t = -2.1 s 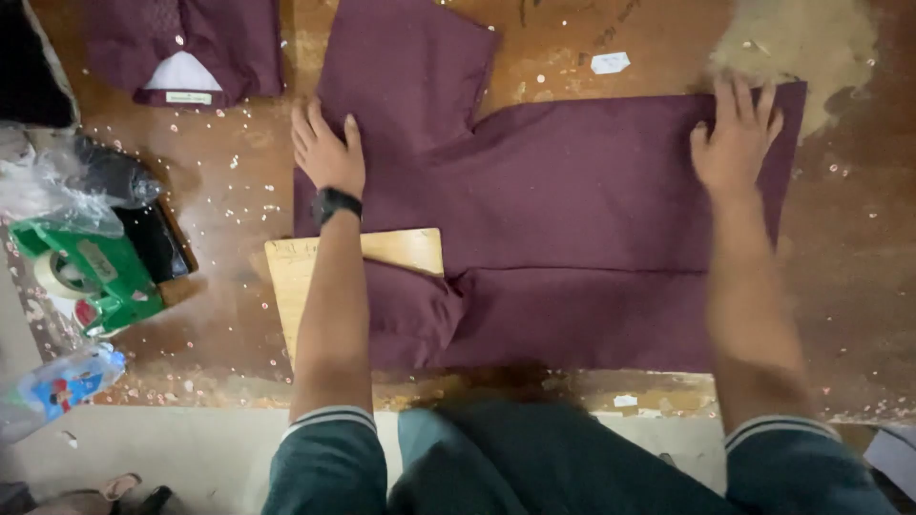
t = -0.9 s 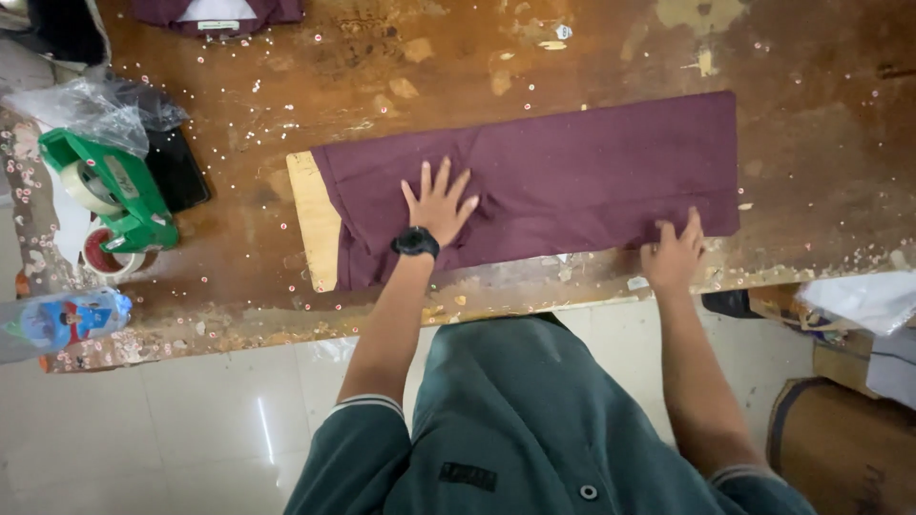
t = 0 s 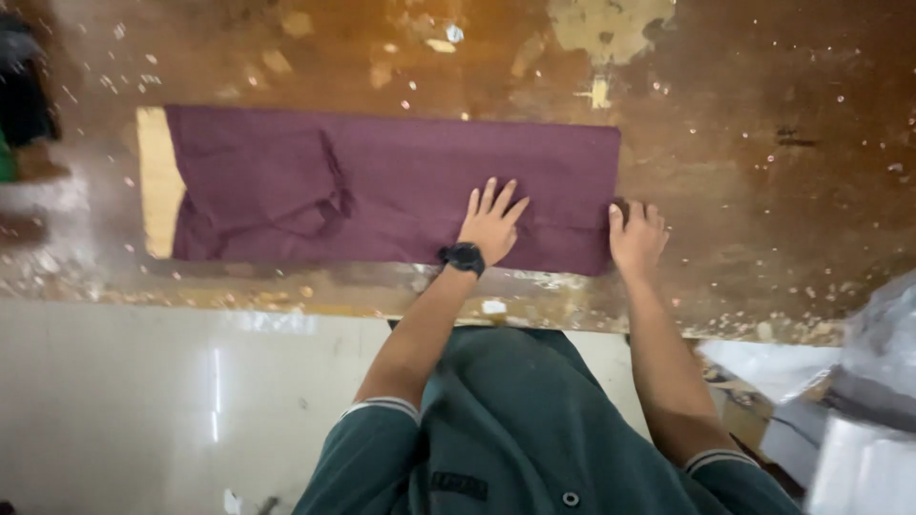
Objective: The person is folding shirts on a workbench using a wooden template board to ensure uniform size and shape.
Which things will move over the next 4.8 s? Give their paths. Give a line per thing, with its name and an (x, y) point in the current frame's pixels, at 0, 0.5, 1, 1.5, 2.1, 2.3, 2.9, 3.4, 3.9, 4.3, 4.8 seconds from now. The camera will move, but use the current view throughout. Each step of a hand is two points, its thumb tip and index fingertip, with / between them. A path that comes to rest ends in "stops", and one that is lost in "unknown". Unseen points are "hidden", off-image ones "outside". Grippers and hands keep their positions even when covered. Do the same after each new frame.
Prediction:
maroon shirt: (394, 190) (389, 203) (391, 211) (349, 218) (338, 220) (295, 216) (170, 215) (165, 199) (291, 209) (308, 200) (312, 208)
wooden template board: (159, 182) (159, 182) (159, 182) (159, 182) (159, 182) (159, 182) (159, 182) (123, 158) (359, 277) (374, 266) (378, 274)
left hand: (513, 230)/(527, 200) (590, 259)/(592, 227) (589, 268)/(596, 232) (406, 259)/(412, 258) (472, 295)/(424, 266) (402, 272)/(392, 256) (179, 273)/(194, 285) (111, 263)/(100, 272) (287, 316)/(281, 303) (274, 273)/(274, 271) (277, 285)/(276, 276)
right hand: (613, 209)/(630, 206) (575, 188)/(574, 162) (594, 142)/(597, 127) (435, 185)/(419, 161) (482, 221)/(466, 220) (398, 209)/(391, 204) (100, 179)/(88, 163) (180, 134)/(175, 100) (401, 196)/(372, 178) (392, 187)/(401, 184) (404, 191)/(397, 178)

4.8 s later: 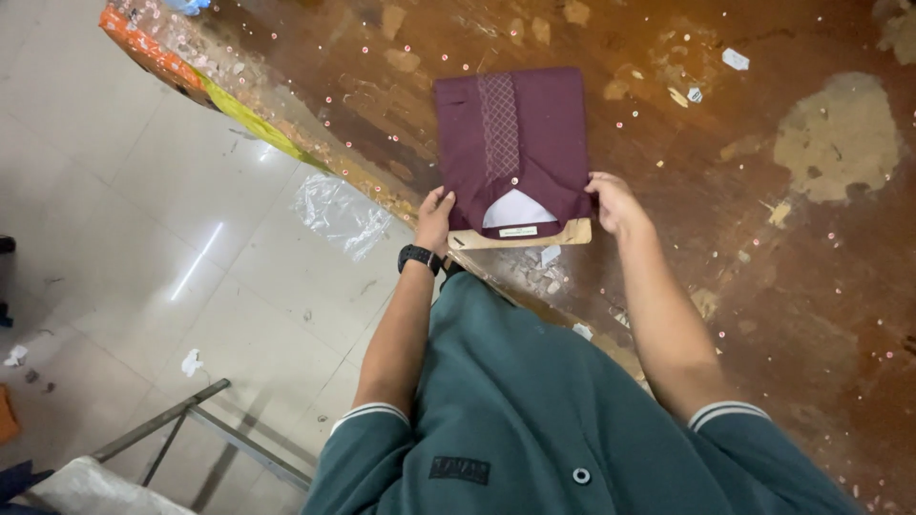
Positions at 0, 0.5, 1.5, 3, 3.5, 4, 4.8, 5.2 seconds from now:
maroon shirt: (512, 150) (513, 148) (507, 145) (510, 150) (581, 263) (623, 300) (806, 349) (879, 263)
wooden template board: (521, 237) (524, 236) (530, 230) (763, 195) stops
left hand: (453, 191)/(453, 185) (460, 191)/(455, 178) (465, 128)/(477, 108) (468, 175)/(459, 165) (555, 230)/(557, 210) (603, 270)/(609, 256) (828, 334)/(842, 311) (905, 235)/outside
right hand: (584, 186)/(582, 172) (579, 191)/(582, 187) (515, 232)/(509, 232) (562, 174)/(570, 167) (598, 296)/(606, 290) (653, 338)/(663, 329) (843, 392)/(837, 378) outside

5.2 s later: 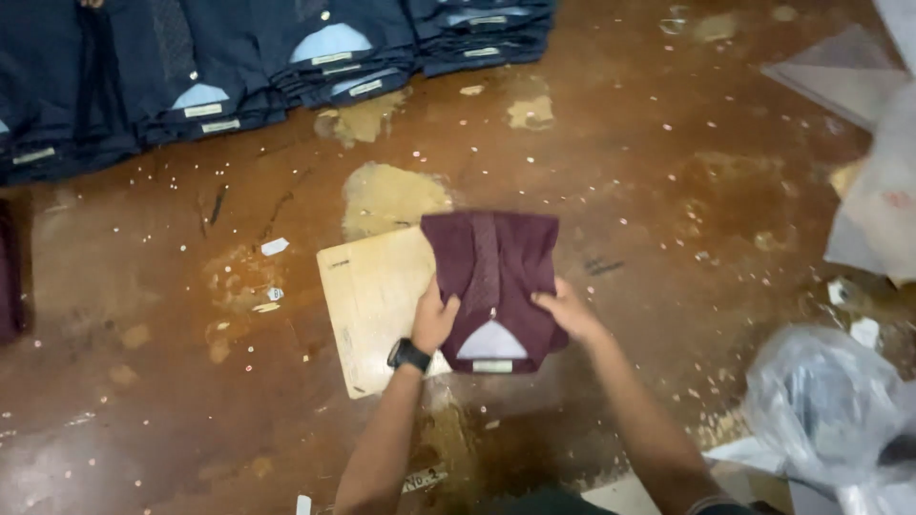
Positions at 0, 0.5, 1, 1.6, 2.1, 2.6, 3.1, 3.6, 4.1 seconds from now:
maroon shirt: (491, 289) (497, 123) stops
left hand: (453, 293)/(448, 264) (455, 152)/(435, 138) (466, 278)/(455, 252) (465, 506)/(453, 477) outside outside outside outside outside
right hand: (526, 295)/(529, 283) (539, 127)/(545, 105) (532, 263)/(555, 237) (477, 498)/(463, 462) outside outside outside outside outside

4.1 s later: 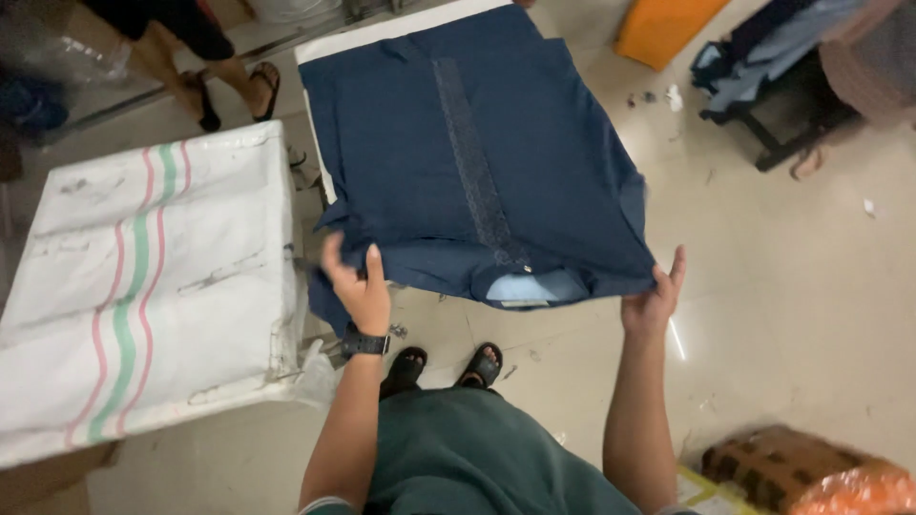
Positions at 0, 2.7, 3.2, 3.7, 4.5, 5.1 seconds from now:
navy blue shirt: (479, 172) outside outside outside outside outside
left hand: (374, 248)/(338, 243) outside outside outside outside outside

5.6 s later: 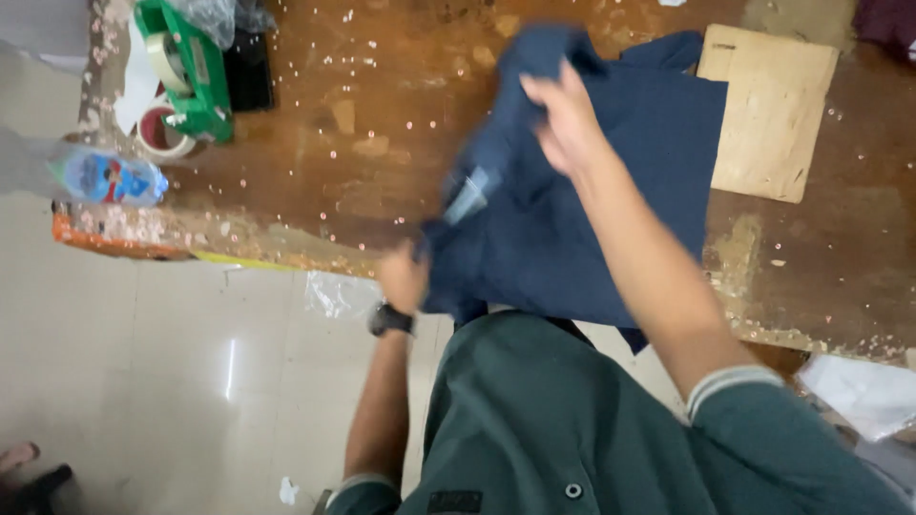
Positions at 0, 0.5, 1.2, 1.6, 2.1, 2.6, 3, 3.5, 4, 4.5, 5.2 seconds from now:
navy blue shirt: (572, 186) (570, 242) (672, 201) (654, 221) (630, 225) (628, 229) (646, 235) stops
left hand: (420, 256)/(415, 239) (585, 474)/(559, 399) (700, 307)/(707, 291) (592, 311)/(586, 287) (595, 217)/(571, 204) (576, 230)/(571, 230) (593, 221)/(587, 224) (596, 221)/(587, 222) (585, 225)/(579, 222) stops
right hand: (526, 85)/(531, 58) outside (684, 241)/(690, 212) (660, 313)/(665, 279) (605, 206)/(596, 191) (598, 210)/(600, 206) (613, 204)/(610, 198) (613, 214)/(605, 203) (609, 218)/(609, 216) stops

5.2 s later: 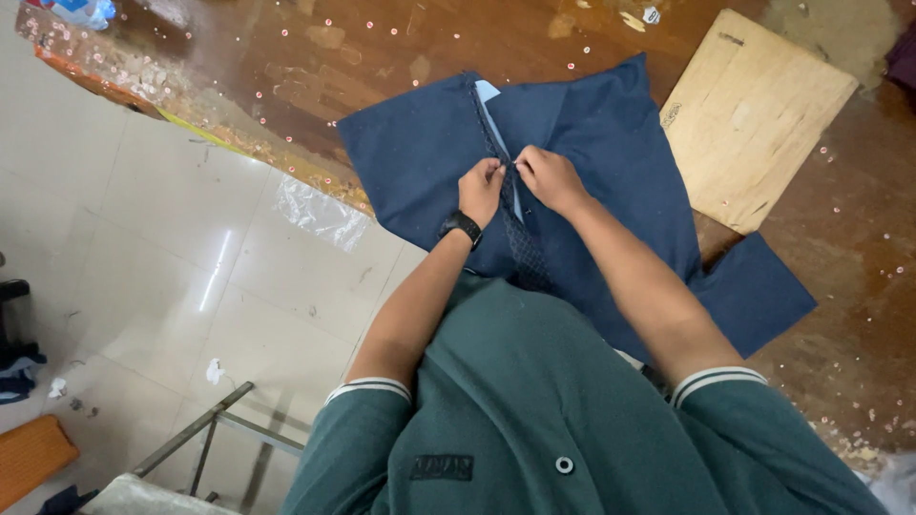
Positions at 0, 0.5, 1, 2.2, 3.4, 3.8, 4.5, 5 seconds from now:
navy blue shirt: (561, 203) (560, 200) (561, 200) (559, 202) (562, 201) (561, 202) (515, 183) (510, 175)
left hand: (502, 168)/(499, 166) (504, 165)/(502, 162) (505, 167)/(505, 164) (514, 171)/(514, 168) (523, 227)/(518, 225) (522, 229)/(506, 220) (482, 139)/(476, 122) (477, 181)/(481, 162)
right hand: (521, 169)/(522, 166) (522, 169)/(518, 160) (517, 169)/(516, 162) (519, 172)/(518, 139) (539, 217)/(534, 207) (532, 225)/(538, 216) (519, 144)/(529, 149) (498, 183)/(497, 169)

